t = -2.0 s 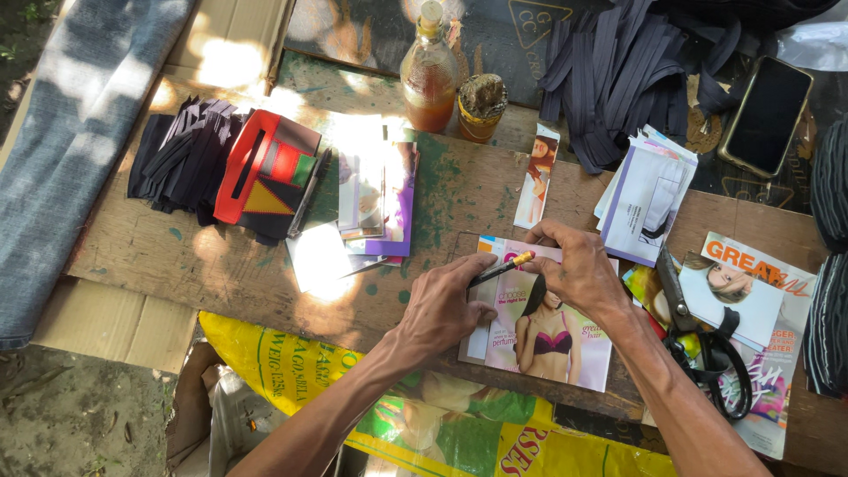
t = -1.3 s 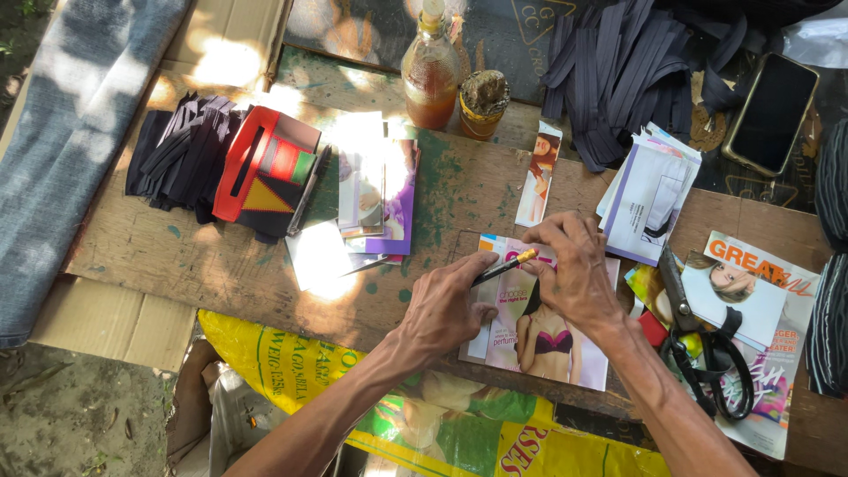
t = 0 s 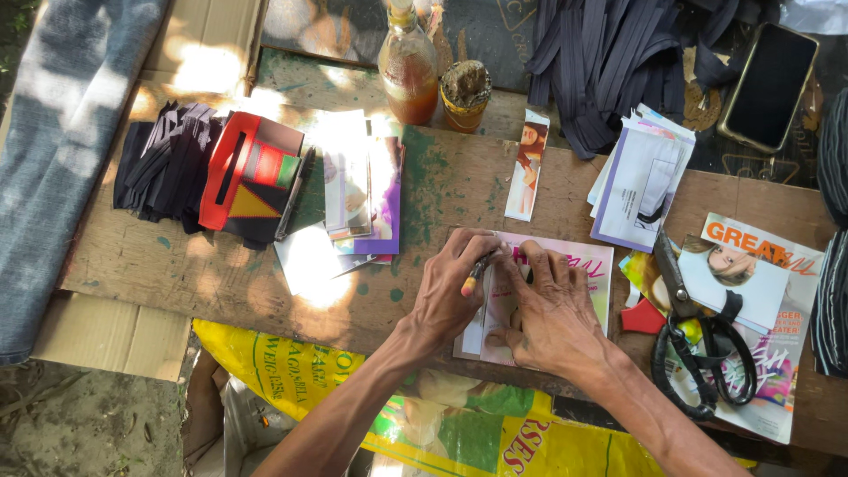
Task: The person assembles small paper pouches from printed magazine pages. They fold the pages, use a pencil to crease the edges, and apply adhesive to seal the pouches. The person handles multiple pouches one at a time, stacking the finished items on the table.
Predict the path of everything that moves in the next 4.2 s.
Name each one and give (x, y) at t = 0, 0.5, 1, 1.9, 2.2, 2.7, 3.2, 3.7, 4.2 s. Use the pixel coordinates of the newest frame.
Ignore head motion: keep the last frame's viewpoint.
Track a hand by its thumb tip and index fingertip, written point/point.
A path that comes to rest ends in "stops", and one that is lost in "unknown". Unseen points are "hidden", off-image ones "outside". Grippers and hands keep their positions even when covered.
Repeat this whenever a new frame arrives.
black pen-like tool with orange tip: (478, 270) (462, 394) (480, 289) (470, 317) (468, 271) (471, 261) (476, 262) (483, 263) (493, 271)
pink magazine cover card with woman in bikini: (543, 305) (543, 305) (543, 305) (543, 305) (543, 305) (543, 337) (579, 316) (572, 313) (572, 313)
white printed paper piece with orange and blue corner: (473, 331) (473, 331) (473, 331) (473, 331) (463, 322) (468, 312) (475, 319) (475, 312) (484, 304)
left hand: (480, 271)/(497, 243) (477, 381)/(483, 362) (493, 277)/(502, 250) (450, 351)/(452, 348) (469, 313)/(469, 259) (470, 313)/(470, 255) (471, 312)/(473, 255) (472, 311)/(475, 258) (473, 311)/(480, 273)
right hand: (497, 342)/(501, 249) (497, 341)/(503, 245) (496, 345)/(505, 252) (491, 347)/(499, 245) (495, 340)/(504, 252) (546, 304)/(561, 266) (576, 254)/(570, 238) (564, 258)/(565, 243) (563, 257)/(564, 243)

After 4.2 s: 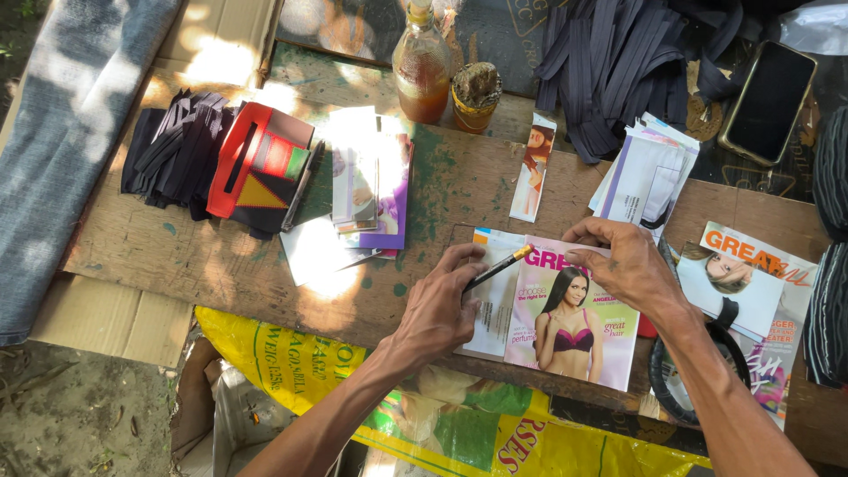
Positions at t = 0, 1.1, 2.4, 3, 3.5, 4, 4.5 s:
black pen-like tool with orange tip: (497, 268) (507, 259) (505, 255) (519, 264) (519, 263) (445, 195) (502, 253)
white printed paper piece with orange and blue corner: (494, 295) (497, 292) (496, 293) (496, 299) (493, 301) (500, 315) (500, 315)
left hand: (475, 306)/(484, 269) (514, 316)/(486, 258) (511, 310)/(485, 256) (512, 299)/(496, 295) (512, 299)/(495, 291) (473, 230)/(477, 235) (509, 260)/(519, 241)
right hand: (567, 257)/(569, 244) (566, 256)/(569, 242) (540, 333)/(533, 247) (521, 355)/(532, 251) (521, 349)/(534, 253) (520, 348)/(533, 250) (526, 343)/(529, 251)

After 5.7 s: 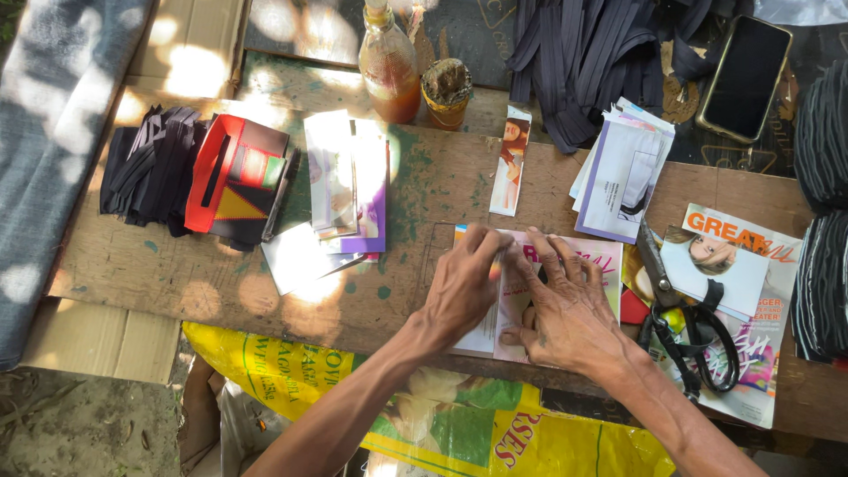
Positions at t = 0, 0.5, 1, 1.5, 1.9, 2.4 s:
black pen-like tool with orange tip: (494, 269) (439, 237) (430, 198) (460, 229) (274, 191) (301, 173)
pink magazine cover card with woman in bikini: (558, 301) (558, 301) (565, 309) (546, 324) stops
white printed paper piece with orange and blue corner: (478, 325) (478, 325) (461, 288) (624, 204) (619, 194) (619, 194)
left hand: (498, 266)/(507, 243) (445, 268)/(441, 268) (449, 242)/(437, 254) (484, 259)/(475, 250) (308, 212)/(301, 212) (331, 209)/(309, 213)
right hand: (512, 337)/(514, 244) (507, 343)/(511, 248) (509, 334)/(533, 252) (636, 170)/(650, 149) (530, 264)/(531, 247) (341, 245)/(337, 213)

